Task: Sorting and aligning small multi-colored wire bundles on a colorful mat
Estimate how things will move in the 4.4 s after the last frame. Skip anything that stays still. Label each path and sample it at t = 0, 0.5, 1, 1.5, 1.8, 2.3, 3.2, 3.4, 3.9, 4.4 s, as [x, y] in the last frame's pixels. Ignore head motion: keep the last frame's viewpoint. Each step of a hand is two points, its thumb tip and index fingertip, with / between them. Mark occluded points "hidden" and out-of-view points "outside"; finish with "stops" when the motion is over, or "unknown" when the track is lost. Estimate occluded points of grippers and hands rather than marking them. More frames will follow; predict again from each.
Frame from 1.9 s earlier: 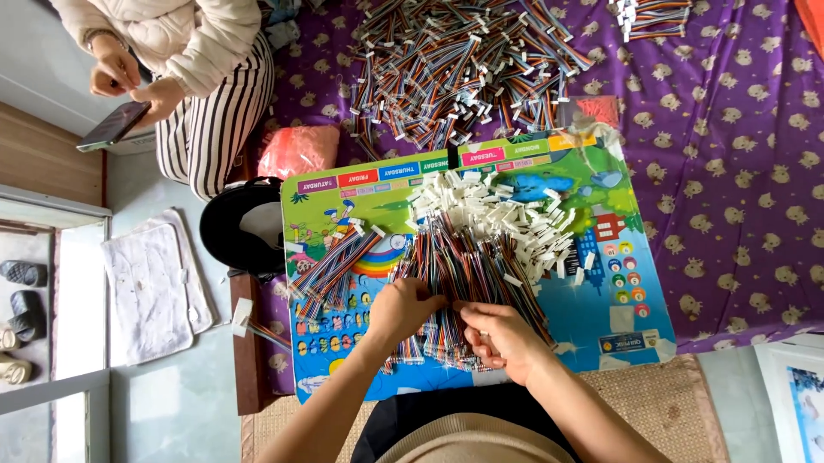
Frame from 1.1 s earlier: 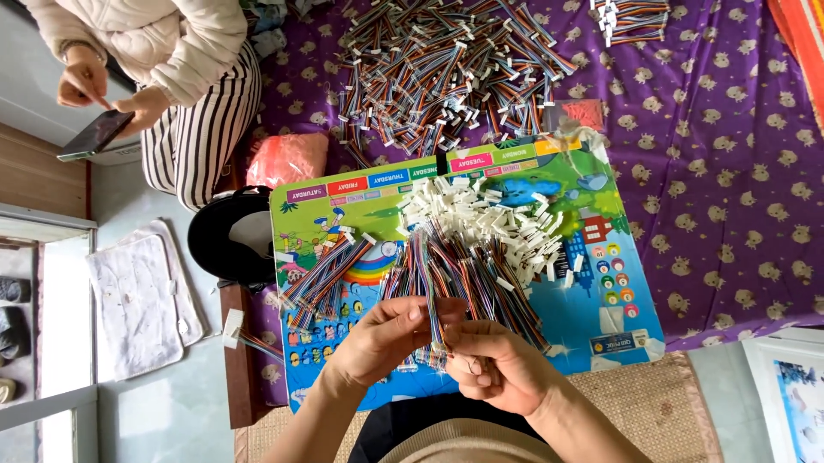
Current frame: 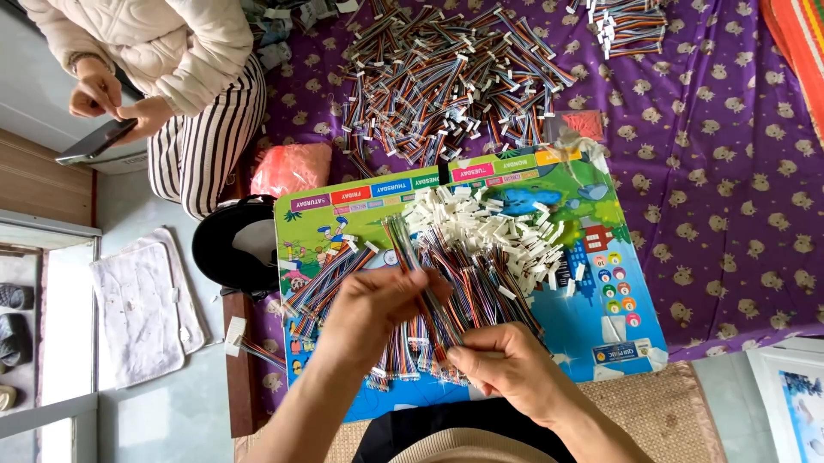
multicolored wire bundle: [422, 291] [433, 356] [427, 359] [426, 360] [425, 365] [420, 370] [430, 374] [428, 375] [421, 369] [425, 376]
left hand: [423, 277]/[426, 294] [464, 317]/[469, 337] [464, 323]/[434, 353] [465, 329]/[465, 347] [465, 335]/[464, 356] [465, 341]/[468, 358] [458, 339]/[465, 356] [455, 343]/[464, 356] [450, 334]/[439, 360] [451, 339]/[460, 349]
right hand: [451, 356]/[463, 383] [480, 288]/[453, 287] [460, 293]/[452, 299] [452, 299]/[451, 310] [458, 306]/[453, 313] [454, 314]/[454, 318] [452, 306]/[451, 318] [458, 308]/[440, 314] [451, 314]/[448, 325] [444, 312]/[427, 311]

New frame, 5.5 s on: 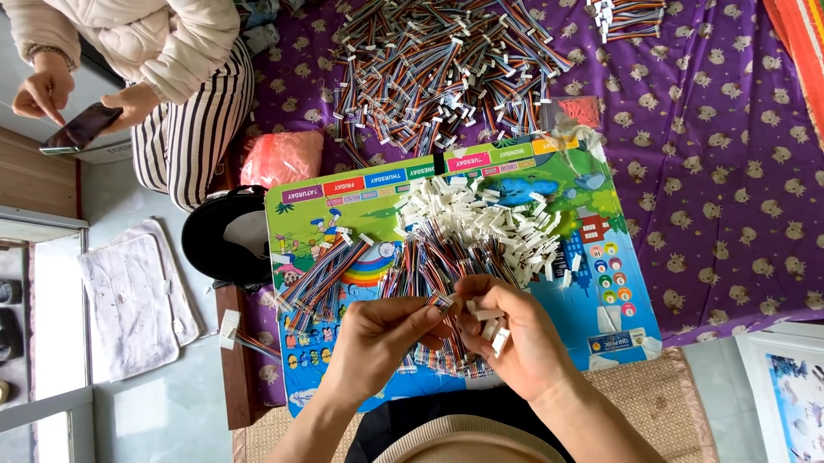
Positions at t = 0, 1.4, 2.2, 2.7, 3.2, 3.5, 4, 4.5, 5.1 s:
multicolored wire bundle: [415, 337] [401, 353] [393, 368] [390, 367] [388, 365] [393, 365] [394, 365] [387, 356] [384, 359]
handful of white connectors: [491, 325] [503, 356] [517, 355] [507, 332] [499, 338] [506, 335] [498, 338] [490, 334] [485, 337]
left hand: [439, 315]/[449, 321] [449, 347]/[450, 365] [449, 354]/[448, 367] [447, 356]/[442, 368] [446, 355]/[441, 367] [443, 344]/[441, 366] [426, 345]/[404, 379] [428, 339]/[401, 375] [424, 335]/[424, 343]
right hand: [476, 304]/[459, 293] [462, 345]/[452, 336] [472, 342]/[463, 334] [464, 351]/[458, 340] [454, 353]/[450, 345] [462, 346]/[456, 340] [456, 353]/[451, 343] [451, 344]/[449, 338] [448, 350]/[447, 347]

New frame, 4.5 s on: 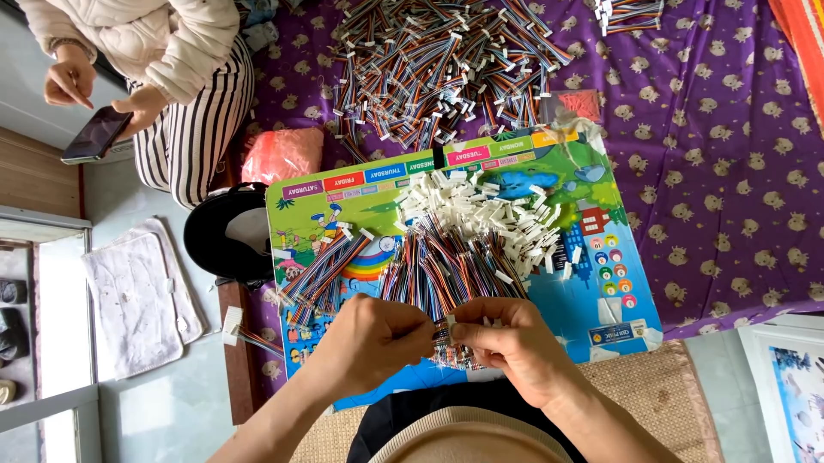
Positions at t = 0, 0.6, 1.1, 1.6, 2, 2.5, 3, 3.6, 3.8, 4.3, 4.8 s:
multicolored wire bundle: [389, 345] [386, 347] [384, 335] [376, 336] [382, 332] [377, 330] [378, 331] [381, 336] [380, 326] [325, 261] [333, 263]
small white plastic connector: [451, 329] [448, 331] [444, 334] [443, 333] [444, 331] [446, 326] [446, 324] [442, 320] [440, 320] [363, 231] [370, 234]
left hand: [430, 328]/[403, 363] [425, 324]/[426, 332] [423, 327]/[422, 330] [421, 319]/[411, 335] [424, 330]/[412, 346] [430, 319]/[427, 334] [428, 324]/[415, 338] [429, 330]/[408, 345] [424, 325]/[402, 342] [356, 241]/[357, 252] [416, 285]/[417, 271]
right hand: [453, 334]/[451, 327] [450, 339]/[449, 336] [442, 340]/[442, 333] [440, 340]/[439, 331] [445, 339]/[442, 328] [446, 334]/[449, 327] [444, 332]/[446, 327] [443, 331]/[440, 322] [441, 333]/[439, 324] [510, 257]/[499, 276] [540, 338]/[551, 347]

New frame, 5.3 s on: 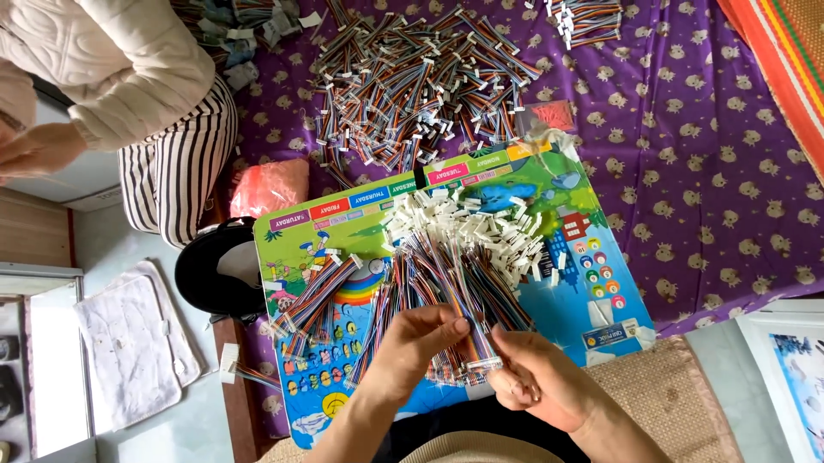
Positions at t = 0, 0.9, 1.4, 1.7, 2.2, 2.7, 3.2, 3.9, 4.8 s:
multicolored wire bundle: [463, 309] [436, 346] [437, 372] [431, 376] [426, 381] [420, 391] [404, 360] [398, 380] [381, 380]
small white plastic connector: hidden hidden hidden hidden hidden hidden hidden [446, 331] [456, 350]
handful of white connectors: hidden hidden hidden hidden hidden hidden [495, 323] [498, 354] [510, 364]
left hand: [468, 325]/[466, 343] [446, 303]/[455, 316] [461, 337]/[469, 346] [460, 338]/[464, 350] [458, 337]/[469, 351] [454, 336]/[464, 350] [438, 319]/[447, 336] [435, 348]/[444, 357] [441, 369]/[437, 381]
right hand: [497, 335]/[506, 374] [480, 338]/[515, 376] [452, 298]/[468, 326] [448, 295]/[480, 333] [447, 301]/[427, 308] [440, 309]/[431, 312] [481, 306]/[453, 291] [460, 345]/[436, 319] [463, 355]/[448, 344]

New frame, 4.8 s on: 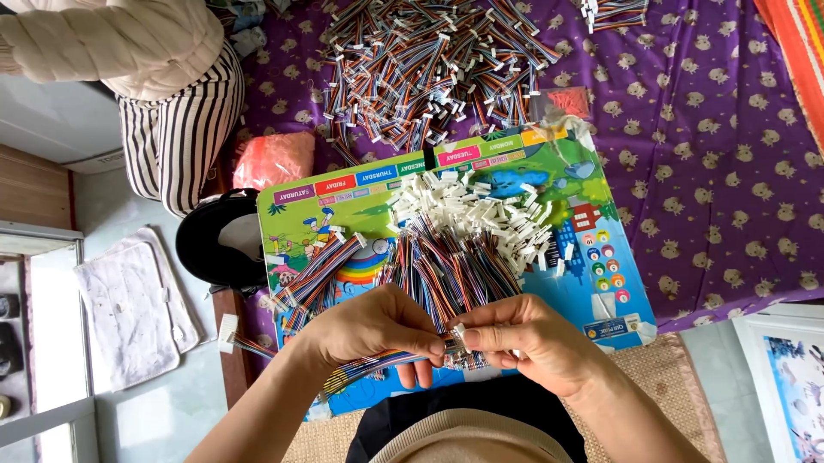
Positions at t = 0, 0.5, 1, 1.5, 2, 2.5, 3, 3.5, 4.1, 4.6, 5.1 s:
multicolored wire bundle: [384, 360] [378, 360] [373, 358] [376, 356] [377, 356] [374, 357] [376, 353] [383, 337] [326, 263] stops
multicolored wire bundle: hidden hidden hidden hidden hidden hidden hidden hidden hidden [511, 290] [470, 272]
small white plastic connector: [460, 334] [458, 338] [453, 340] [452, 335] [454, 335] [445, 341] [443, 339] [445, 322] [354, 228] [351, 222] [351, 222]
handful of white connectors: [514, 352] [513, 355] [508, 355] [497, 328] [496, 327] [483, 339] [481, 339] [484, 324] hidden hidden [516, 373]
left hand: [445, 353]/[440, 364] [440, 355]/[434, 367] [437, 355]/[432, 366] [437, 356]/[431, 368] [440, 353]/[434, 366] [439, 356]/[425, 372] [432, 351]/[420, 373] [429, 326]/[408, 344] [354, 242]/[345, 224] [414, 287]/[417, 277] [476, 315]/[488, 320]
right hand: [467, 340]/[452, 328] [464, 338]/[450, 328] [461, 341]/[447, 330] [459, 341]/[446, 328] [459, 341]/[452, 332] [443, 351]/[442, 348] [440, 348]/[436, 340] [448, 329]/[449, 319] [545, 311]/[548, 313] [528, 322]/[531, 318] [492, 325]/[486, 338]

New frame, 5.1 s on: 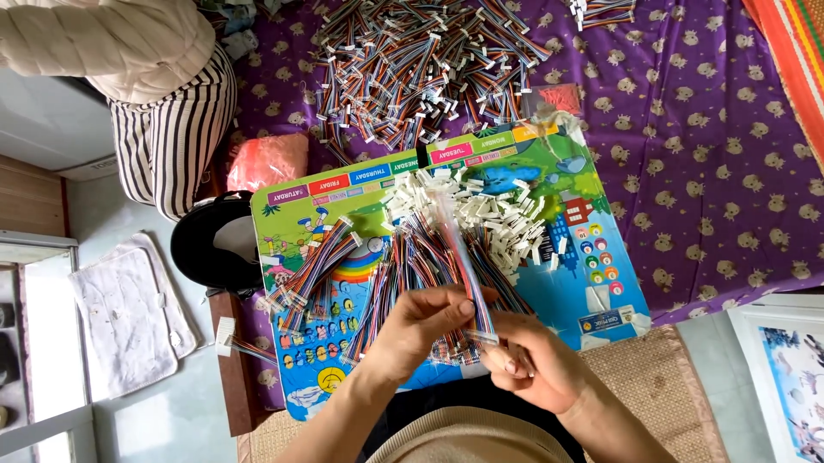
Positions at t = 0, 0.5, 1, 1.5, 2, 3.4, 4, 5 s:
multicolored wire bundle: [465, 268] [450, 267] [430, 304] [433, 345] [430, 348] [437, 352] [430, 355] [412, 326]
handful of white connectors: [512, 367] hidden hidden hidden hidden hidden hidden [488, 304]
left hand: [472, 310]/[483, 314] [474, 318]/[455, 343] [404, 245]/[421, 247] [462, 299]/[453, 327] [454, 306]/[451, 332] [456, 314]/[463, 322] [448, 314]/[455, 322] [436, 294]/[450, 303]
right hand: [488, 319]/[482, 333] [467, 333]/[487, 359] [455, 366]/[486, 389] [459, 281]/[446, 279] [448, 291]/[446, 289] [463, 286]/[442, 286] [456, 282]/[434, 293] [485, 273]/[455, 264]

